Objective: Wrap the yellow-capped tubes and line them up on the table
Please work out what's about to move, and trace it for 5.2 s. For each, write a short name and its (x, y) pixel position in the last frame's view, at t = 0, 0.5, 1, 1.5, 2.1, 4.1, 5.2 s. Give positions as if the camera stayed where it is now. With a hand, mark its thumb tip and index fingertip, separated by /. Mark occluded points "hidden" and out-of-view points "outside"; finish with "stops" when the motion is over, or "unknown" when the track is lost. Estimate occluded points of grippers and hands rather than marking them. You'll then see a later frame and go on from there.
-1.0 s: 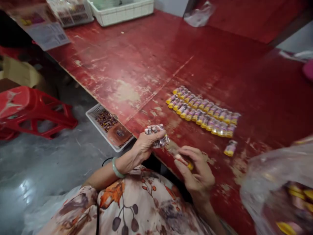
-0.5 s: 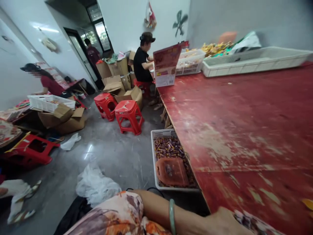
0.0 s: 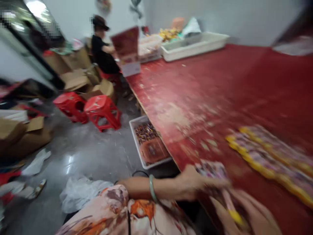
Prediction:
stack of printed wrapper sleeves: (209, 172) (240, 185) (257, 202) (257, 202) outside (245, 188) (260, 201)
yellow-capped tube: (230, 206) (261, 205) (289, 222) (283, 221) outside outside outside
left hand: (234, 185)/(221, 179) (266, 207)/(251, 198) (293, 234)/(269, 216) (291, 234)/(267, 217) outside (283, 206)/(260, 193) (300, 233)/(270, 215)
right hand: (214, 200)/(226, 184) (260, 224)/(270, 218) outside outside outside outside outside

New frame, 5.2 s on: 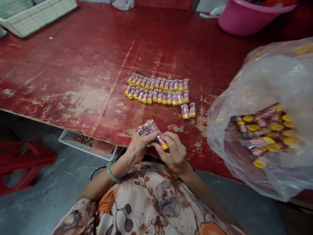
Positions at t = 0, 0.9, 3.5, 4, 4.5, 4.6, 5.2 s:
stack of printed wrapper sleeves: (146, 130) (149, 135) (125, 132) (135, 134) (136, 135) (135, 134) (144, 140)
yellow-capped tube: (160, 139) (160, 132) (180, 112) stops
left hand: (158, 131)/(153, 131) (165, 139)/(161, 134) (134, 126)/(135, 126) (146, 126)/(144, 129) (149, 133)/(146, 134) (147, 131)/(146, 132) (157, 141)/(155, 139)
right hand: (157, 145)/(159, 138) (171, 142)/(167, 141) unknown

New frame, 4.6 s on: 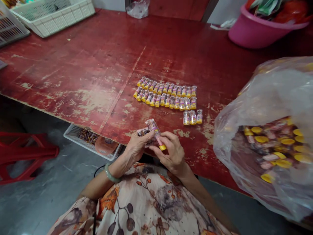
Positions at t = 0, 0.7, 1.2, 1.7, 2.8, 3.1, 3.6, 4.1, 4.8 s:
stack of printed wrapper sleeves: (143, 134) (152, 140) (153, 141) (154, 138) (167, 127) (170, 132) (164, 134) stops
yellow-capped tube: (158, 138) (165, 137) (165, 136) (163, 135) (181, 116) stops
yellow-capped tube: hidden hidden hidden hidden hidden (215, 153) (176, 153) (181, 153) (189, 150)
left hand: (156, 132)/(154, 134) (166, 142)/(163, 141) (167, 143)/(166, 142) (169, 140)/(164, 141) (173, 119)/(172, 120) (180, 131)/(176, 130) (176, 138)/(170, 136) (175, 135)/(171, 134) (178, 130)/(171, 132)
right hand: (156, 148)/(160, 138) (174, 148)/(171, 146) (171, 148)/(170, 148) (173, 148)/(171, 146) (258, 131)/(257, 127) (221, 150)/(212, 143) (169, 145)/(170, 144) (174, 141)/(175, 144) (191, 153)/(194, 148)

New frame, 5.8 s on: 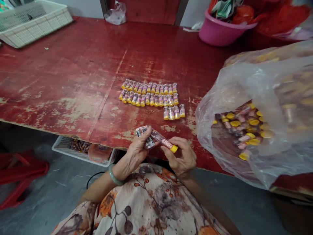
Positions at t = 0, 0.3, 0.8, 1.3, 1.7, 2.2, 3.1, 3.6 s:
stack of printed wrapper sleeves: (143, 134) (142, 133) (142, 134) (141, 135) (141, 135) (141, 136) (144, 137) (147, 140)
yellow-capped tube: (166, 143) (162, 145) (163, 142) (163, 144) (164, 147) (162, 146) (157, 138) (158, 137)
left hand: (153, 127)/(149, 131) (151, 128)/(148, 130) (152, 129)/(149, 132) (151, 130)/(146, 132) (150, 129)/(147, 132) (151, 130)/(149, 134) (156, 136)/(155, 134) (161, 141)/(157, 139)
right hand: (164, 147)/(171, 143) (161, 148)/(165, 145) (161, 145)/(166, 144) (162, 147)/(167, 144) (162, 149)/(168, 147) (159, 149)/(163, 147) (167, 146)/(163, 140) (166, 146)/(163, 144)

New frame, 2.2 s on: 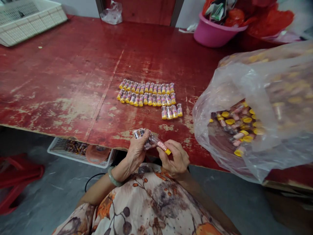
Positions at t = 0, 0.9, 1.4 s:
stack of printed wrapper sleeves: (140, 136) (143, 137) (146, 139)
yellow-capped tube: (161, 146) (156, 137) (157, 136)
left hand: (150, 130)/(148, 134) (155, 135)/(153, 133) (160, 140)/(156, 138)
right hand: (158, 148)/(162, 146) (166, 145)/(163, 139) (165, 145)/(162, 143)

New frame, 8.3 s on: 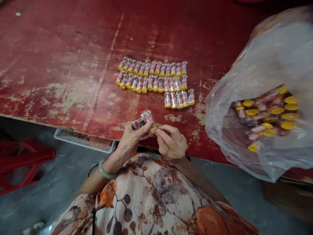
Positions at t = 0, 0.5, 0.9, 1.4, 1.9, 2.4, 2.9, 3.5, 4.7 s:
stack of printed wrapper sleeves: (138, 124) (147, 121) (153, 119) (150, 93) (152, 115) (150, 116) (147, 120) (144, 121) (140, 124)
yellow-capped tube: (149, 122) (157, 119) (164, 117) (158, 92) (158, 97) stops
yellow-capped tube: hidden hidden hidden hidden (254, 116) (171, 122) (174, 123) (169, 134) (168, 134)
left hand: (152, 123)/(150, 125) (161, 119)/(158, 121) (168, 119)/(162, 120) (162, 94)/(154, 97) (158, 110)/(157, 108) (162, 116)/(156, 115) (159, 119)/(152, 116) (155, 119)/(150, 118) (151, 119)/(146, 121)
right hand: (159, 134)/(156, 132) (165, 130)/(163, 127) (169, 131)/(167, 126) unknown

